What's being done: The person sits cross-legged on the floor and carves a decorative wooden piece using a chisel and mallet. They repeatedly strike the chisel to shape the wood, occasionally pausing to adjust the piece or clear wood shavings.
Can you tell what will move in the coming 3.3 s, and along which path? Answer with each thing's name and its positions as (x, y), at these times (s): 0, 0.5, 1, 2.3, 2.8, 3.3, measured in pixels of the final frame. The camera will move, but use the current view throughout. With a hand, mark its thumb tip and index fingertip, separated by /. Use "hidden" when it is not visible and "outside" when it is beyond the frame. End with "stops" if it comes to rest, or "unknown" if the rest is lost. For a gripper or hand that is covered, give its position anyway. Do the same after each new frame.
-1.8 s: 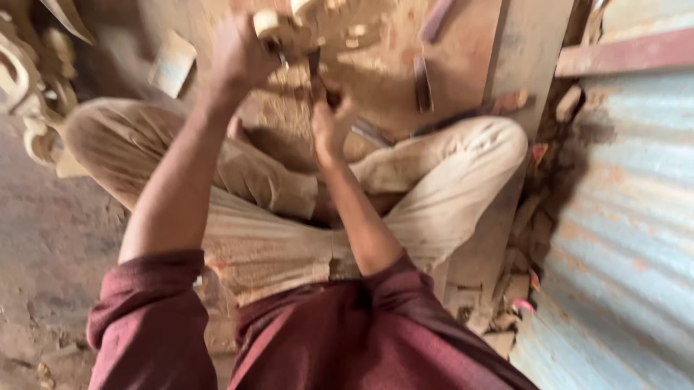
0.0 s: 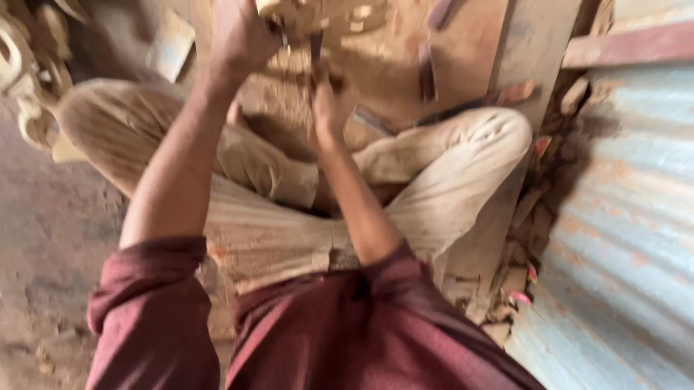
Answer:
dark narrow chisel-like hand tool: (317, 60) (317, 57) (316, 53) (324, 53) (327, 42) (333, 52)
right hand: (324, 53)/(319, 57) (321, 38)/(320, 56) (321, 42)/(312, 57) (341, 37)/(335, 48) (333, 38)/(328, 49) (340, 59)/(338, 52)

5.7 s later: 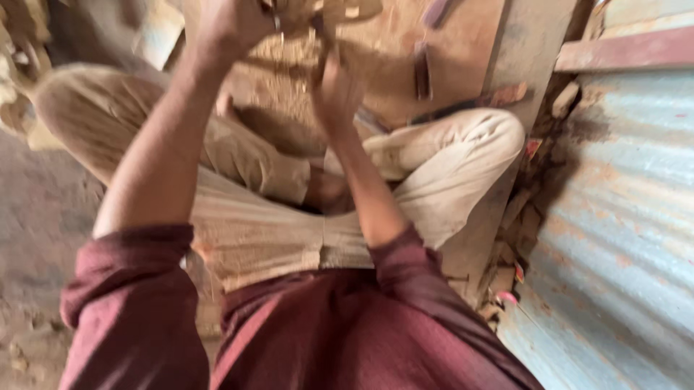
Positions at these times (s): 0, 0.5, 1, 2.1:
dark narrow chisel-like hand tool: (322, 37) (324, 34) (338, 47) (323, 44)
right hand: (323, 50)/(324, 15) (322, 36)/(324, 8) (347, 61)/(347, 45) (324, 33)/(323, 45)

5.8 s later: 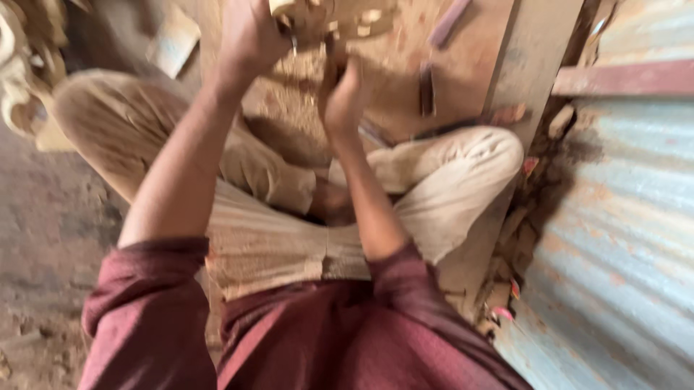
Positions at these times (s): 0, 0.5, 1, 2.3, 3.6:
right hand: (333, 46)/(333, 51) (339, 43)/(334, 58) (335, 58)/(335, 60) (341, 44)/(344, 43) (336, 47)/(337, 32)

